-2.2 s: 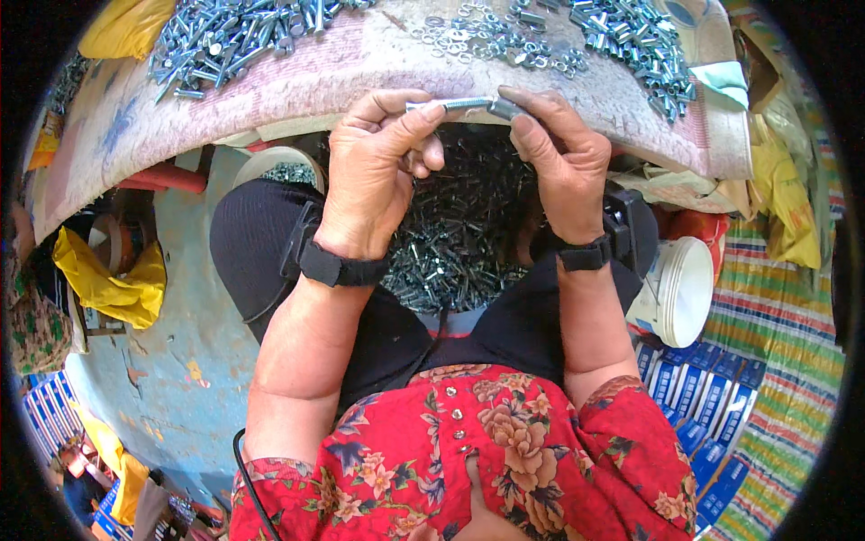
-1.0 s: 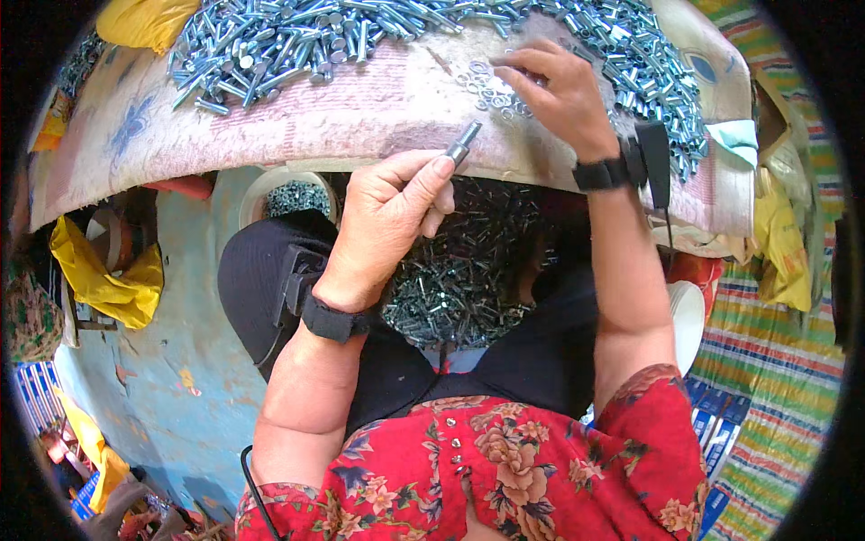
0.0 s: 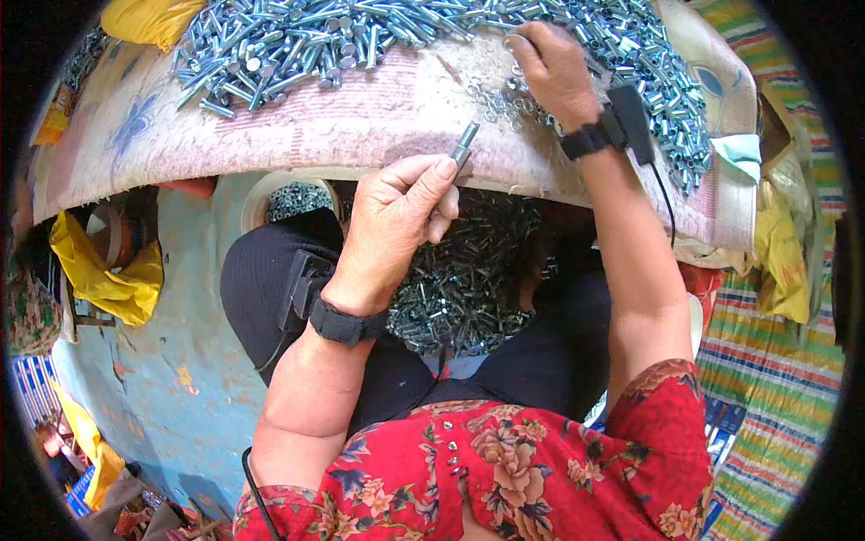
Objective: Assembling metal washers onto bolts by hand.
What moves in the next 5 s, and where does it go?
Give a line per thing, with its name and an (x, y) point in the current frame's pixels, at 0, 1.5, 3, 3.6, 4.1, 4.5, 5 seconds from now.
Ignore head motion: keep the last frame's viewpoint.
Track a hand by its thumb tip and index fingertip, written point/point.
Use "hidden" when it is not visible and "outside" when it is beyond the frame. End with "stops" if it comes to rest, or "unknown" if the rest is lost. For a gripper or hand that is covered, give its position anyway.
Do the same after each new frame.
silver bolt: (461, 149) (476, 158) (542, 394) (546, 440) (537, 350) (526, 279) (525, 288)
metal sleeve: (458, 157) (472, 163) (537, 395) (538, 441) (531, 355) (520, 286) (522, 290)
metal washer: hidden (478, 158) (552, 392) (551, 440) (544, 346) (532, 272) (530, 285)
hex nut: hidden hidden (574, 339) (571, 358) (558, 338) (542, 264) (536, 282)
left hand: (451, 165)/(466, 181) (469, 172)/(482, 168) (533, 401)/(541, 397) (538, 452)/(540, 435) (527, 370)/(529, 338) (508, 278)/(523, 296) (507, 294)/(521, 265)
right hand: (511, 44)/(514, 45) (520, 88)/(523, 81) (577, 346)/(576, 337) (588, 363)/(595, 359) (697, 409)/(671, 277) (551, 282)/(542, 242) (533, 238)/(538, 255)

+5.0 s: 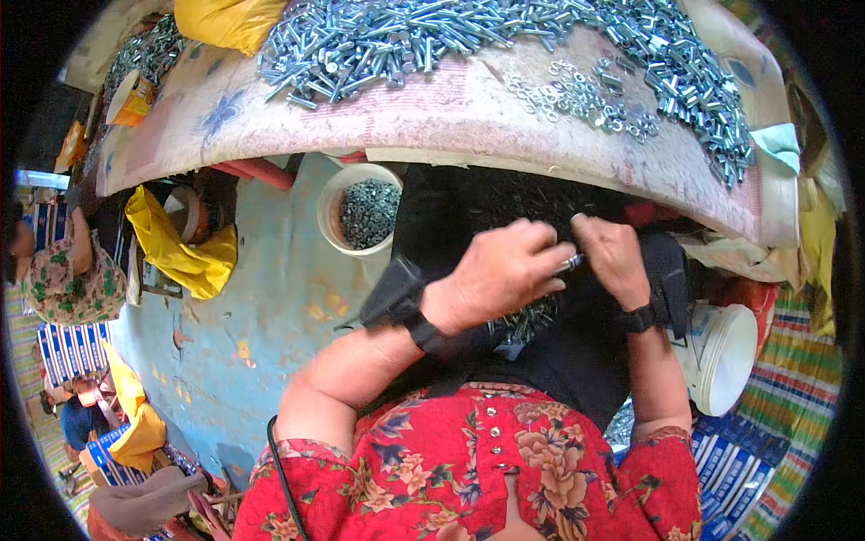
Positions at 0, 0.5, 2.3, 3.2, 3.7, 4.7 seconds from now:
silver bolt: hidden hidden (555, 235) (519, 232) (534, 230) (531, 235)
metal sleeve: hidden hidden (567, 231) (515, 237) (530, 235) (527, 237)
metal washer: hidden hidden hidden hidden (617, 158) (538, 235)
left hand: (552, 270)/(563, 240) (426, 60)/(409, 61) (540, 252)/(546, 232) (511, 246)/(519, 234) (528, 244)/(536, 233) (526, 249)/(536, 234)
right hand: (579, 221)/(586, 241) (614, 189)/(619, 187) (578, 236)/(586, 229) (626, 129)/(626, 120) (624, 162)/(618, 150) (550, 242)/(548, 229)

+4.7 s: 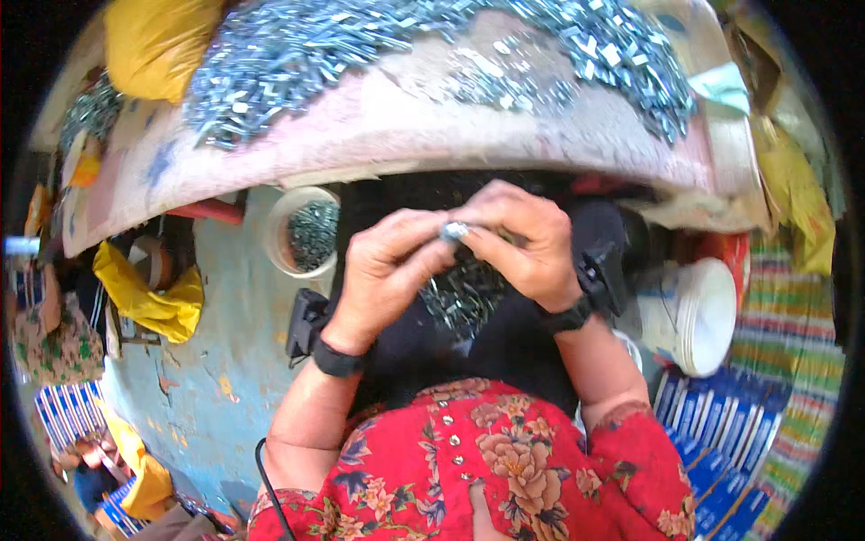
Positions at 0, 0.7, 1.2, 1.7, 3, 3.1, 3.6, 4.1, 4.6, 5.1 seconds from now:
silver bolt: (450, 233) (375, 283) (423, 287) (484, 229) (477, 206) (477, 206) (540, 250) (458, 203) hidden hidden
metal sleeve: (446, 235) hidden hidden hidden (471, 210) (471, 209) (528, 252) (451, 210) hidden hidden
metal washer: (456, 231) (382, 275) (437, 250) (484, 230) (477, 207) (477, 207) (546, 250) (458, 206) hidden hidden
hex nut: hidden hidden hidden hidden (484, 195) (484, 194) (565, 245) (467, 196) hidden hidden
left hand: (446, 248)/(456, 231) (377, 302)/(370, 271) (418, 296)/(415, 269) (481, 248)/(488, 224) (462, 217)/(472, 208) (465, 219)/(475, 212) (524, 260)/(533, 239) (445, 218)/(459, 215) (356, 140)/(355, 128) (267, 107)/(286, 75)
right hand: (468, 237)/(463, 224) (393, 262)/(388, 267) (433, 263)/(431, 273) (491, 227)/(496, 222) (498, 200)/(485, 183) (499, 199)/(489, 183) (558, 161)/(529, 171) (479, 212)/(470, 182) (517, 222)/(526, 217) (564, 176)/(571, 169)

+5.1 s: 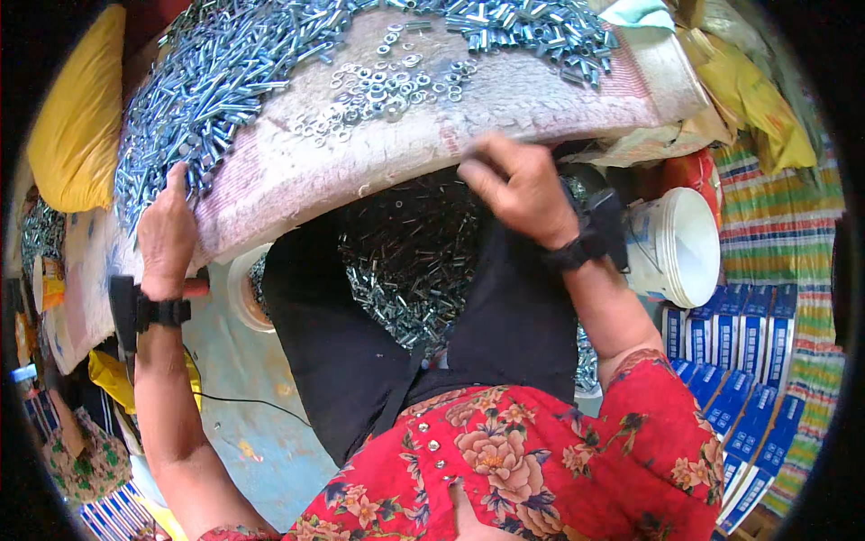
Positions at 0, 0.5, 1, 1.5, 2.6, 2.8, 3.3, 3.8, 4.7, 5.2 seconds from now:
silver bolt: hidden (276, 190) (370, 208) (378, 219) (410, 216) (385, 216) (368, 219) (363, 212) (383, 216) (361, 214)
metal sleeve: hidden hidden (439, 196) (433, 213) (399, 226) (383, 225) (368, 231) (364, 221) (380, 226) (362, 225)
metal washer: hidden hidden hidden hidden hidden hidden hidden hidden (382, 213) (362, 215)
left hand: (171, 201)/(177, 165) (254, 189)/(258, 178) (331, 210)/(339, 202) (340, 223)/(343, 213) (398, 238)/(398, 210) (382, 239)/(388, 214) (359, 237)/(373, 222) (359, 228)/(371, 214) (385, 240)/(384, 213) (365, 232)/(370, 211)
right hand: (467, 165)/(473, 154) (488, 42)/(499, 31) (447, 210)/(439, 181) (443, 227)/(444, 203) (402, 220)/(406, 215) (411, 118)/(407, 107) (414, 60)/(413, 52) (403, 66)/(400, 63) (397, 200)/(377, 201) (422, 117)/(422, 102)

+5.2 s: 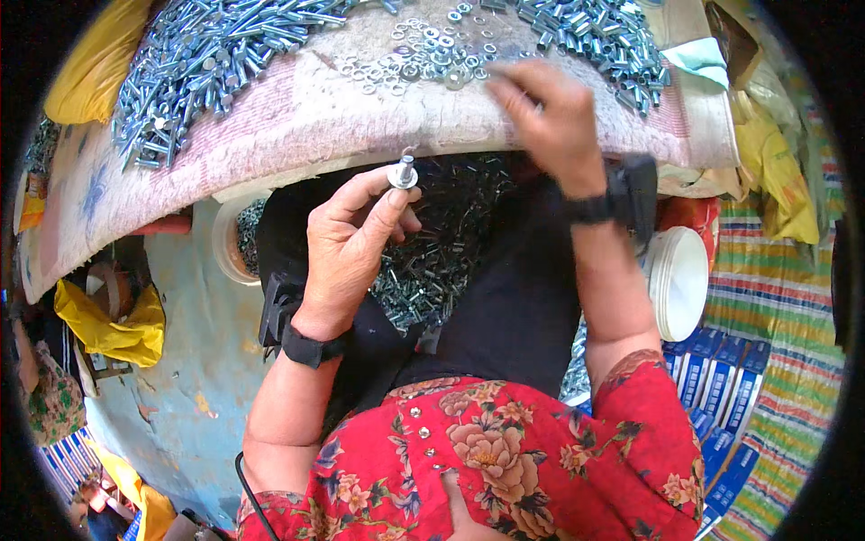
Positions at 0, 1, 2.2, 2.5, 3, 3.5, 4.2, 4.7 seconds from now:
silver bolt: (403, 174) (429, 195) (458, 231) (442, 213) (397, 192) (431, 208) (441, 218) (443, 219)
metal sleeve: (400, 187) (421, 203) hidden hidden (391, 206) (408, 214) (431, 224) (432, 225)
metal washer: (403, 176) (430, 195) (459, 232) (445, 215) (397, 192) (434, 209) (443, 219) (444, 219)
hex nut: hidden (440, 185) (471, 235) (452, 206) (404, 171) (441, 204) (455, 209) (453, 213)
left hand: (404, 195)/(411, 173) (427, 218)/(431, 195) (444, 247)/(460, 233) (438, 234)/(447, 211) (387, 209)/(404, 191) (423, 227)/(429, 204) (426, 239)/(439, 215) (431, 240)/(443, 219)
right hand: (490, 94)/(493, 79) (451, 201)/(458, 177) (478, 240)/(475, 224) (455, 206)/(481, 199) (460, 299)/(437, 220) (439, 201)/(458, 179) (485, 183)/(495, 111) (492, 192)/(519, 100)

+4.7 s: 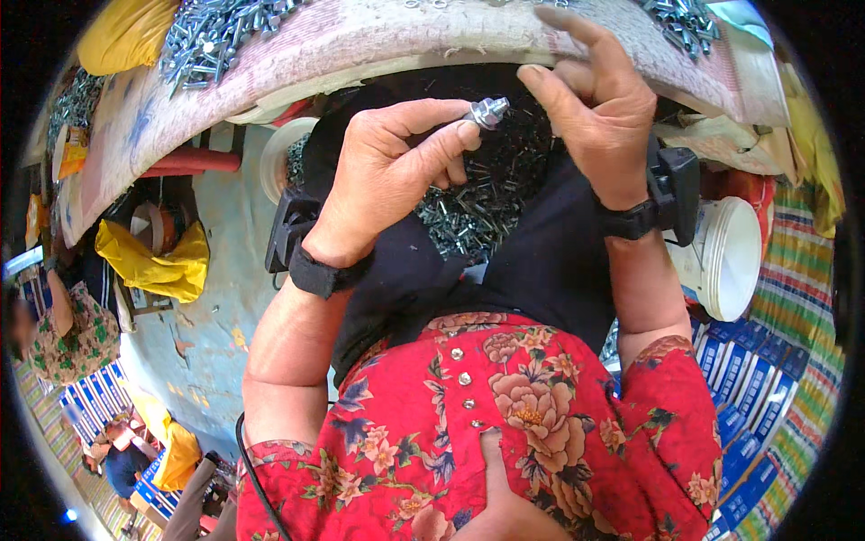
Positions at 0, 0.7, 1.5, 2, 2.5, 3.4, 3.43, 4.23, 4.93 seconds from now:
silver bolt: hidden hidden (303, 61) (446, 60) (439, 87) (425, 102) (424, 104) (434, 114) (449, 113)
metal sleeve: hidden hidden hidden (505, 50) (470, 73) (422, 110) (421, 112) (431, 122) (445, 121)
left hand: (470, 133)/(483, 116) (228, 66)/(215, 66) (285, 66)/(289, 55) (408, 63)/(418, 56) (432, 95)/(438, 76) (420, 121)/(437, 121) (419, 122)/(436, 123) (426, 129)/(442, 134) (436, 132)/(454, 135)
right hand: (532, 90)/(552, 8) (536, 101)/(532, 85) outside (531, 40)/(513, 43) (494, 64)/(482, 66) (522, 5)/outside (530, 6)/outside (564, 18)/(566, 14) outside

